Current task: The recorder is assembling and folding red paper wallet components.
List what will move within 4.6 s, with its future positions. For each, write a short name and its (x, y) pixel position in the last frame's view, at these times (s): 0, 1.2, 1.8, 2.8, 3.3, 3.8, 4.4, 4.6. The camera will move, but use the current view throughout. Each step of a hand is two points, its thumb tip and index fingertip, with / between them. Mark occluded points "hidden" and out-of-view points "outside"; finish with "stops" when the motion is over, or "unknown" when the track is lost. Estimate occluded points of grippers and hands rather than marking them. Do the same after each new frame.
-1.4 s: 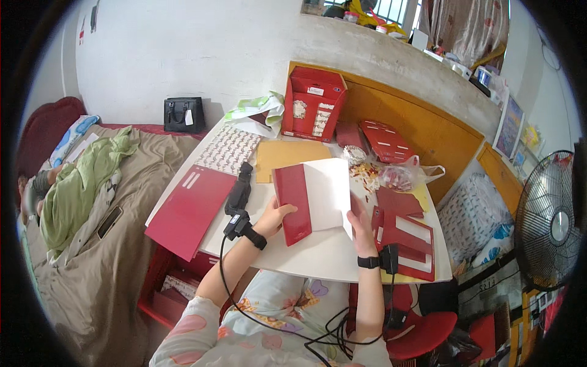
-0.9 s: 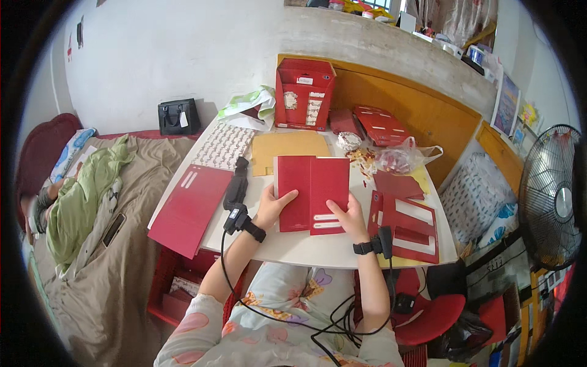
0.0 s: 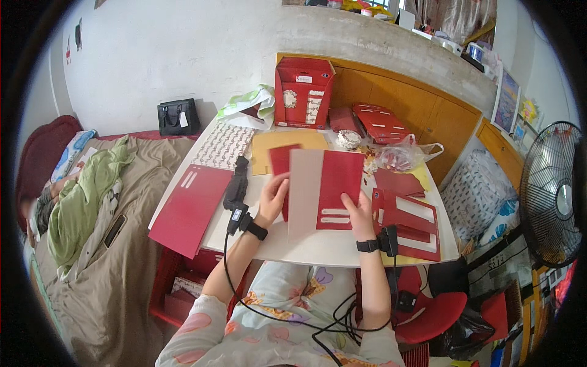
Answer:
red folded card with two slots: (325, 191) (298, 198) (299, 202) (301, 203) (298, 201) (295, 194) (289, 185) (301, 191)
dark red paper sheet: (281, 170) (316, 199) (318, 202) (321, 201) (319, 200) (317, 190) hidden hidden
dark red paper sheet: (398, 183) (398, 183) (398, 183) (398, 183) (400, 175) (346, 125) (301, 176) (301, 147)
left hand: (285, 185)/(286, 174) (292, 183)/(299, 187) (294, 186)/(300, 189) (296, 187)/(302, 191) (291, 184)/(300, 189) (278, 180)/(292, 183) (282, 177)/(271, 164) (297, 190)/(276, 163)
right hand: (342, 194)/(342, 184) (368, 176)/(374, 173) (375, 181)/(391, 172) (378, 183)/(386, 175) (386, 174)/(389, 173) (403, 162)/(402, 160) (328, 211)/(335, 206) (327, 199)/(340, 176)

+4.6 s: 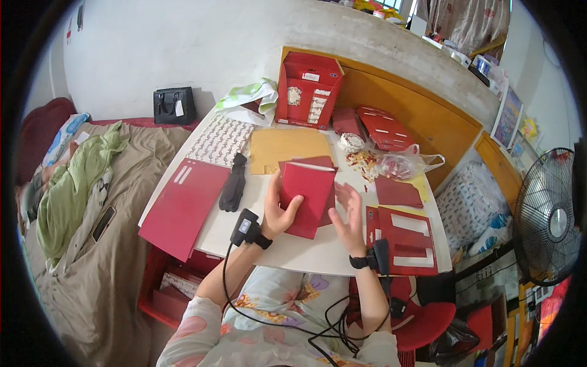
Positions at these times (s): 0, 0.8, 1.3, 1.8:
red folded card with two slots: (305, 197) (308, 202) (282, 202) (289, 201)
left hand: (300, 195)/(280, 167) (303, 205)/(296, 191) (280, 189)/(280, 188) (288, 191)/(287, 192)
right hand: (331, 208)/(346, 184) (310, 216)/(320, 200) (324, 200)/(322, 202) (310, 165)/(315, 168)

